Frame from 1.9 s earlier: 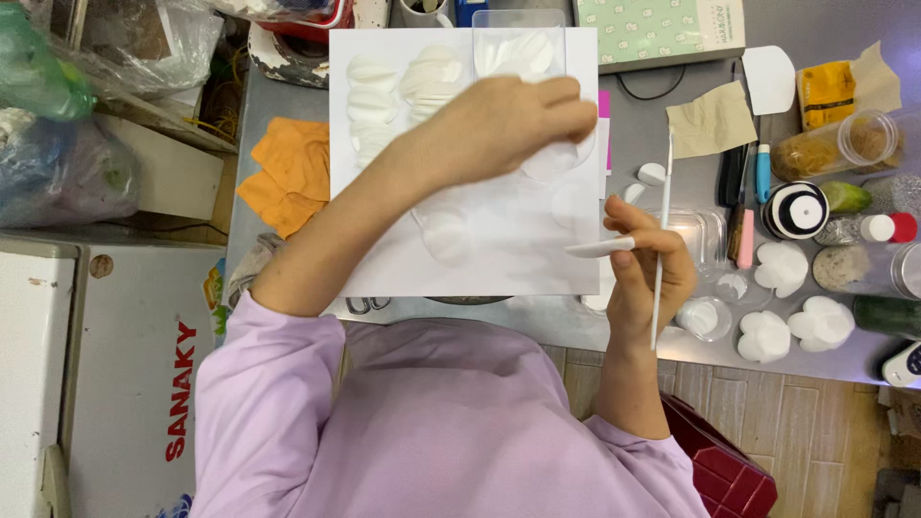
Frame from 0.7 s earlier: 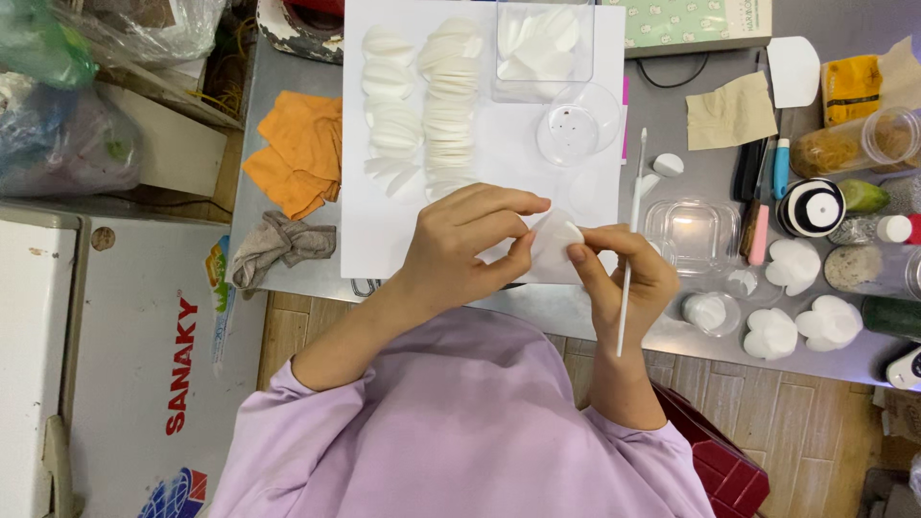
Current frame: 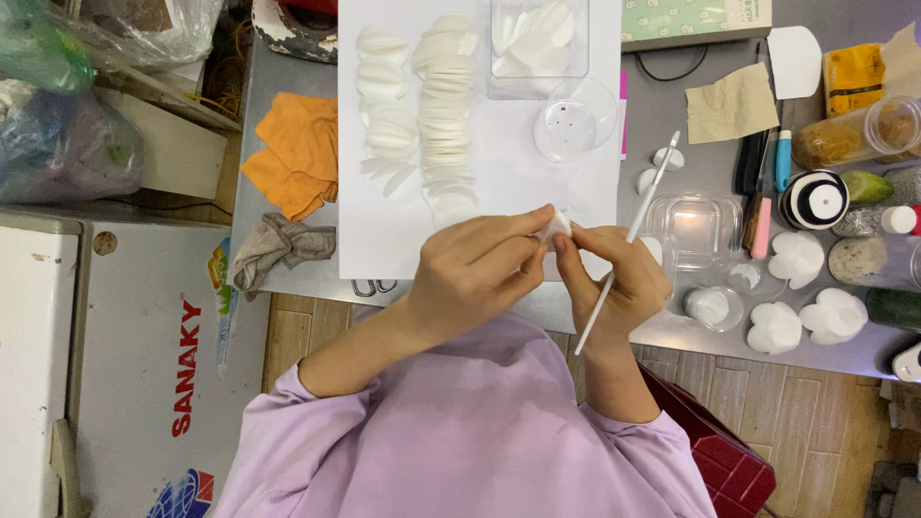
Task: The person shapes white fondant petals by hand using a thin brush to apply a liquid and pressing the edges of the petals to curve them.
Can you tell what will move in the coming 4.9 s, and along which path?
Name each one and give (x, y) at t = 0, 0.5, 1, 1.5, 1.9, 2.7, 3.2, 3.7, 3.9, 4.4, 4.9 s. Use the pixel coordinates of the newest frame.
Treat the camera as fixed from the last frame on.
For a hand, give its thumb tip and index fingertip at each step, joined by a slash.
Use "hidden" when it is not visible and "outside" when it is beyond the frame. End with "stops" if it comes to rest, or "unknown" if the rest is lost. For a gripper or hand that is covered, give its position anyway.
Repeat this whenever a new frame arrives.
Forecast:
thin white brush: (627, 243) (630, 254) (620, 267) (621, 265) (617, 267) (596, 262) (610, 248) (587, 247) (597, 247) (659, 122) (638, 285)
layered white petal piece: (555, 229) (551, 246) (537, 275) (540, 276) (536, 286) (518, 292) (526, 272) (518, 271) (522, 259) (487, 232) (484, 240)
left hand: (535, 244)/(538, 234) (535, 243)/(535, 223) (528, 270)/(519, 247) (519, 264)/(501, 238) (516, 268)/(509, 242) (518, 278)/(512, 248) (511, 287)/(512, 256) (520, 279)/(528, 259) (512, 259)/(498, 255) (477, 227)/(481, 211) (471, 230)/(477, 217)
right hand: (556, 233)/(575, 227) (552, 243)/(573, 245) (537, 272)/(563, 267) (539, 273)/(565, 269) (535, 276)/(561, 273) (520, 283)/(546, 273) (537, 265)/(557, 259) (517, 292)/(544, 261) (531, 259)/(548, 240) (645, 101)/(616, 102) (628, 281)/(618, 265)

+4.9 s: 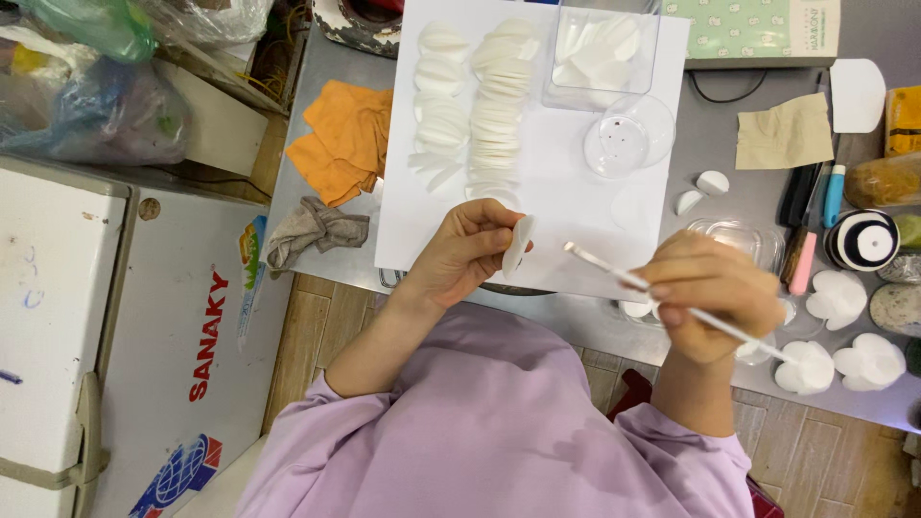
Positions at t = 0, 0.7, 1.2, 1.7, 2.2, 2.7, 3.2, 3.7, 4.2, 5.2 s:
thin white brush: (676, 302) (648, 312) (665, 291) (603, 306) (636, 277) (604, 281) (600, 270) (597, 271) (594, 278) (592, 263)
layered white petal piece: (518, 243) (521, 248) (528, 275) (556, 339) (581, 277) (545, 263) (535, 248) (538, 250) (535, 259) (535, 267)
left hand: (506, 233)/(513, 220) (508, 238)/(517, 225) (513, 255)/(527, 244) (554, 321)/(558, 303) (490, 234)/(469, 217) (502, 235)/(497, 237) (509, 248)/(510, 252) (517, 261)/(514, 262) (512, 258)/(512, 244) (535, 293)/(536, 251)
right hand: (667, 297)/(657, 280) (622, 290)/(623, 285) (654, 337)/(621, 304) (563, 334)/(562, 315) (598, 281)/(607, 271) (556, 270)/(572, 255) (553, 255)/(566, 241) (548, 255)/(562, 241) (542, 267)/(559, 261) (545, 265)/(558, 257)

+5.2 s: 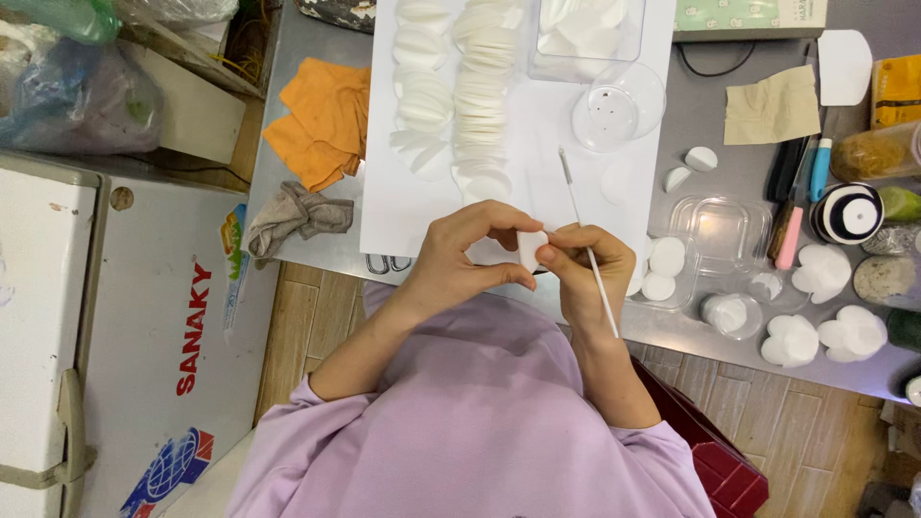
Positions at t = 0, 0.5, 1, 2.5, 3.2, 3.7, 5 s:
thin white brush: (589, 245) (580, 246) (597, 247) (606, 254) (622, 259) (594, 276) (638, 282)
layered white petal piece: (531, 249) (529, 258) (537, 233) (547, 274) (551, 264) (547, 289) (635, 285)
left hand: (532, 276)/(533, 232) (517, 242)/(525, 228) (529, 250)/(521, 223) (530, 287)/(535, 250) (552, 290)/(555, 225) (524, 331)/(548, 251) (568, 331)/(601, 263)
right hand: (541, 247)/(554, 238) (536, 259)/(546, 253) (547, 244)/(558, 245) (556, 264)/(571, 250) (556, 261)/(581, 249) (565, 299)/(577, 283) (605, 310)/(618, 293)

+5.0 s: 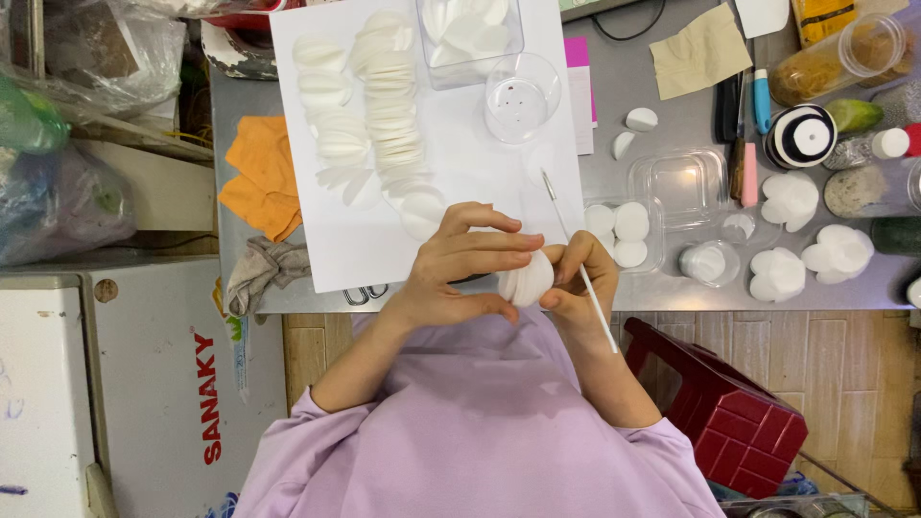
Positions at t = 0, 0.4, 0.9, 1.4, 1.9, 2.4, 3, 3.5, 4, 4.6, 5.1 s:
thin white brush: (578, 262) (585, 255) (730, 126) (858, 207) (611, 276) (477, 237) (485, 233) (512, 249) (519, 252) (514, 254) (512, 266)
layered white petal piece: (525, 278) (536, 267) (711, 98) (622, 138) stops
folded white petal piece: hidden hidden hidden (461, 221) (461, 221) (436, 215) (432, 231) (448, 232) (455, 237) (469, 271) (462, 276)
left hand: (517, 327)/(526, 255) (520, 316)/(532, 248) (441, 286)/(426, 230) (390, 214)/(375, 206) (423, 233)/(393, 221) (426, 236)/(396, 210) (422, 228)/(399, 217) (417, 240)/(407, 215) (420, 247)/(413, 207) (421, 277)/(437, 247) (431, 284)/(433, 266)
right hand: (549, 297)/(566, 276) (559, 293)/(572, 270) (688, 118)/(717, 125) (853, 195)/(852, 180) (573, 219)/(584, 214) (439, 239)/(438, 201) (446, 231)/(444, 195) (457, 241)/(459, 224) (461, 242)/(464, 223) (486, 264)/(473, 259) (465, 281)/(469, 277)

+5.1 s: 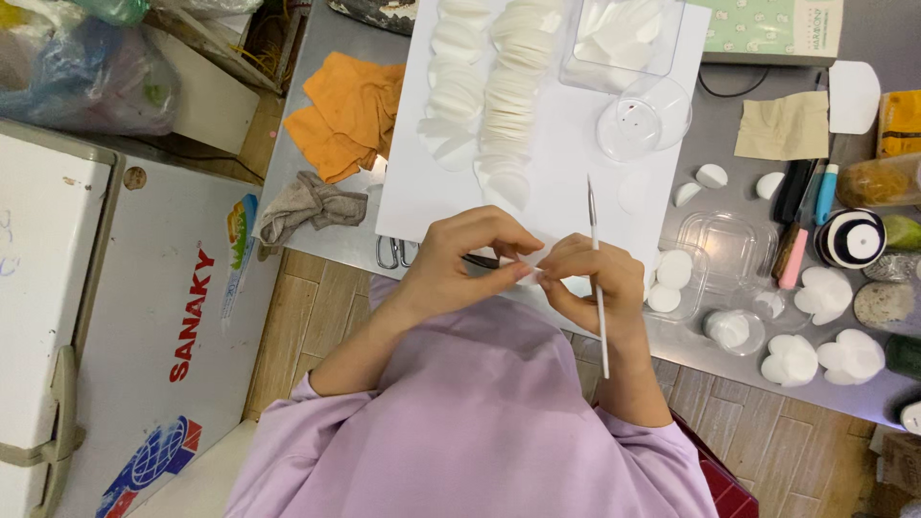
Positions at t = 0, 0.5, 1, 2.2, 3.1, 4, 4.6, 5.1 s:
thin white brush: (597, 276) (597, 280) (601, 279) (605, 266) (593, 271) (619, 279) (603, 297) (753, 108)
folded white petal piece: (527, 270) (528, 268) (532, 266) (534, 247) (530, 234) (553, 260) (536, 267) (487, 249)
left hand: (523, 268)/(531, 251) (517, 261)/(512, 255) (517, 261)/(528, 244) (486, 220)/(510, 206) (517, 223)/(531, 190) (534, 288)/(538, 260) (518, 294)/(520, 249) (467, 259)/(482, 236)
right hand: (542, 276)/(552, 273) (543, 266)/(549, 264) (544, 276)/(551, 254) (551, 238)/(565, 245) (545, 250)/(544, 233) (568, 261)/(579, 250) (519, 295)/(548, 281) (723, 93)/(705, 100)

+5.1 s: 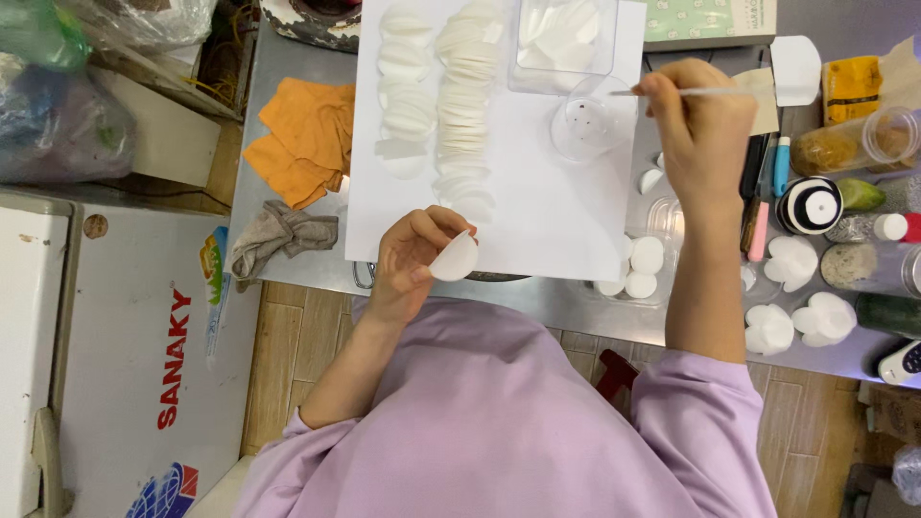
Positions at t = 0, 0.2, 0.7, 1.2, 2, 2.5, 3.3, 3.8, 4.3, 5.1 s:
thin white brush: (691, 92) (645, 83) (716, 128) (618, 303) (653, 97) (625, 267) (599, 255) (574, 259) (612, 262) (571, 265)
folded white petal piece: (455, 258) (453, 254) (465, 255) (489, 278) (484, 247) (494, 248) (523, 266) (521, 275) (550, 252) (512, 257)
left hand: (431, 273)/(445, 247) (426, 267)/(442, 246) (431, 264)/(450, 248) (456, 282)/(480, 268) (478, 278)/(474, 188) (480, 245)/(520, 193) (505, 276)/(537, 231) (515, 294)/(540, 241) (397, 163)/(382, 151) (417, 164)/(400, 151)
right hand: (660, 81)/(645, 89) (600, 89)/(620, 96) (636, 112)/(635, 122) (550, 326)/(525, 286) (608, 100)/(631, 110) (575, 267)/(571, 244) (582, 270)/(562, 243) (535, 265)/(539, 253) (559, 255)/(578, 240) (521, 258)/(536, 248)

